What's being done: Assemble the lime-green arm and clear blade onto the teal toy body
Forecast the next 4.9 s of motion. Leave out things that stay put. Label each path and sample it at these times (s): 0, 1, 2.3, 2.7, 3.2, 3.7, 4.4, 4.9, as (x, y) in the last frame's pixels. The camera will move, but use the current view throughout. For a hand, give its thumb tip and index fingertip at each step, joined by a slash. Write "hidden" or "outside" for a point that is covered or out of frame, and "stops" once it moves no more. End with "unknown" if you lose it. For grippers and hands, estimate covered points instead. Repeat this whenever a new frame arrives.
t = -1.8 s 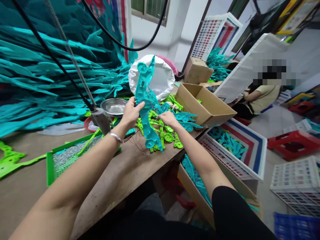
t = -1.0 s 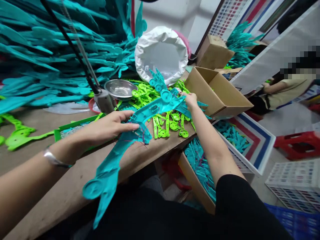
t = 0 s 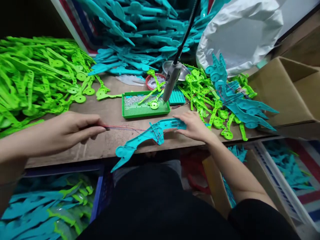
empty teal slotted tray: (176, 97) (176, 97) (176, 97) (176, 97) (177, 94) (181, 89) (190, 85) (201, 101)
left hand: (104, 129)/(104, 126) (147, 137)/(145, 126) (145, 135)/(145, 129) (145, 135)/(146, 129) (146, 136)/(146, 129) (169, 125)/(171, 122) (178, 109)/(177, 111) (179, 114)/(180, 117)
right hand: (175, 130)/(172, 117) (172, 92)/(167, 89) (194, 98)/(193, 98) (189, 101)/(186, 98) (181, 96)/(183, 92) (189, 92)/(189, 89) (192, 92)/(187, 92) (210, 108)/(211, 105)

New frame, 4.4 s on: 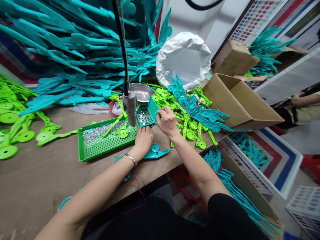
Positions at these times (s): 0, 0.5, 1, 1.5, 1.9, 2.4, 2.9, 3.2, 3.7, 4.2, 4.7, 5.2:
empty teal slotted tray: (154, 109) (168, 125) (161, 134) (158, 133) (154, 130) hidden hidden hidden hidden hidden hidden hidden
teal tray of button batteries: (145, 117) (145, 117) (149, 115) (148, 114) (149, 114) (150, 120) (151, 122) (150, 121) (148, 120) (147, 118) (146, 122) (146, 122)
left hand: (150, 132)/(150, 133) (152, 136)/(154, 139) (148, 122)/(148, 123) (152, 125)/(148, 121) (148, 120)/(147, 122) (151, 130)/(151, 131) (151, 133)/(151, 134) (151, 132)/(150, 133) (149, 130)/(148, 132) (148, 129)/(148, 131) (148, 153)/(153, 149) (110, 190)/(104, 168)
right hand: (159, 113)/(155, 113) (178, 129)/(179, 124) (164, 137)/(164, 133) (162, 139)/(159, 137) (156, 134)/(153, 134) (157, 131)/(159, 131) (160, 131)/(159, 125) (159, 134)/(158, 125) (166, 128)/(164, 126) (164, 124)/(161, 123) (152, 121)/(148, 122) (155, 121)/(152, 122)

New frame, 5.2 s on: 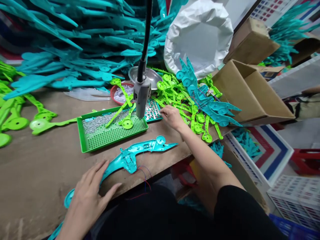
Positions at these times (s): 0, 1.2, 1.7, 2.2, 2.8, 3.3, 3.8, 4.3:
left hand: (117, 183)/(109, 162) (108, 181)/(109, 166) (109, 181)/(110, 168) (108, 180)/(109, 166) (107, 181)/(107, 168) (107, 179)/(108, 166) (107, 177)/(107, 165) (106, 176)/(107, 165)
right hand: (161, 112)/(158, 113) (146, 146)/(141, 147) (146, 145)/(142, 147) (149, 108)/(145, 107) (149, 137)/(145, 136) (144, 146)/(140, 147) (144, 145)/(141, 145) (142, 148)/(139, 146)

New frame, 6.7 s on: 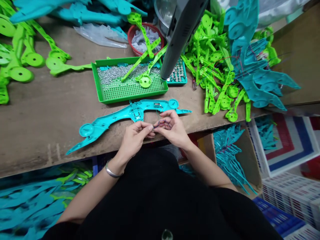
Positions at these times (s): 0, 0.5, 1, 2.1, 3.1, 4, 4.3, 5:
left hand: (156, 126)/(153, 127) (155, 127)/(152, 125) (154, 120)/(150, 119) (157, 151)/(159, 147) unknown
right hand: (153, 129)/(162, 117) (154, 126)/(163, 114) (167, 150)/(165, 141) (178, 131)/(171, 125) (187, 122)/(185, 116) (145, 126)/(142, 120) (121, 131)/(116, 112) (135, 113)/(133, 117)

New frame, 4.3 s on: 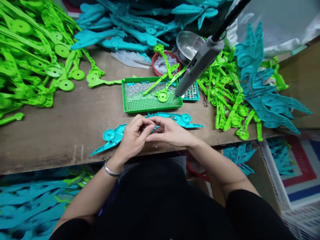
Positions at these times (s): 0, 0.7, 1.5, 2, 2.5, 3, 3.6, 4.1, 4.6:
teal toy body with wires: (150, 118) (153, 123) (154, 123) (154, 124) (154, 124) (154, 124) (153, 124) stops
left hand: (153, 125)/(152, 127) (151, 127)/(150, 127) (160, 132)/(147, 109) (161, 134)/(149, 113) (148, 135)/(143, 130) (149, 126)/(149, 125) (147, 124)/(148, 125) (139, 128)/(138, 129) (135, 126)/(134, 127)
right hand: (147, 139)/(142, 122) (156, 124)/(153, 127) (170, 116)/(168, 118) (166, 119)/(165, 121) (168, 119)/(166, 121) (165, 120)/(164, 122) (160, 120)/(160, 123) (160, 123)/(155, 122) (159, 123)/(154, 123)

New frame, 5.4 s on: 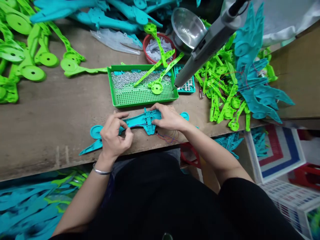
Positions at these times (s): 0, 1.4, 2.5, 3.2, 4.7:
teal toy body with wires: (149, 121) (151, 121) (153, 118) (155, 119) (163, 121)
left hand: (129, 129)/(128, 130) (138, 117)/(133, 114) (124, 132)/(119, 130) (88, 127)/(82, 123) (85, 124)/(80, 125)
right hand: (154, 121)/(150, 111) (162, 114)/(157, 111) (164, 112)/(158, 109) (159, 131)/(163, 133) (167, 120)/(167, 105)

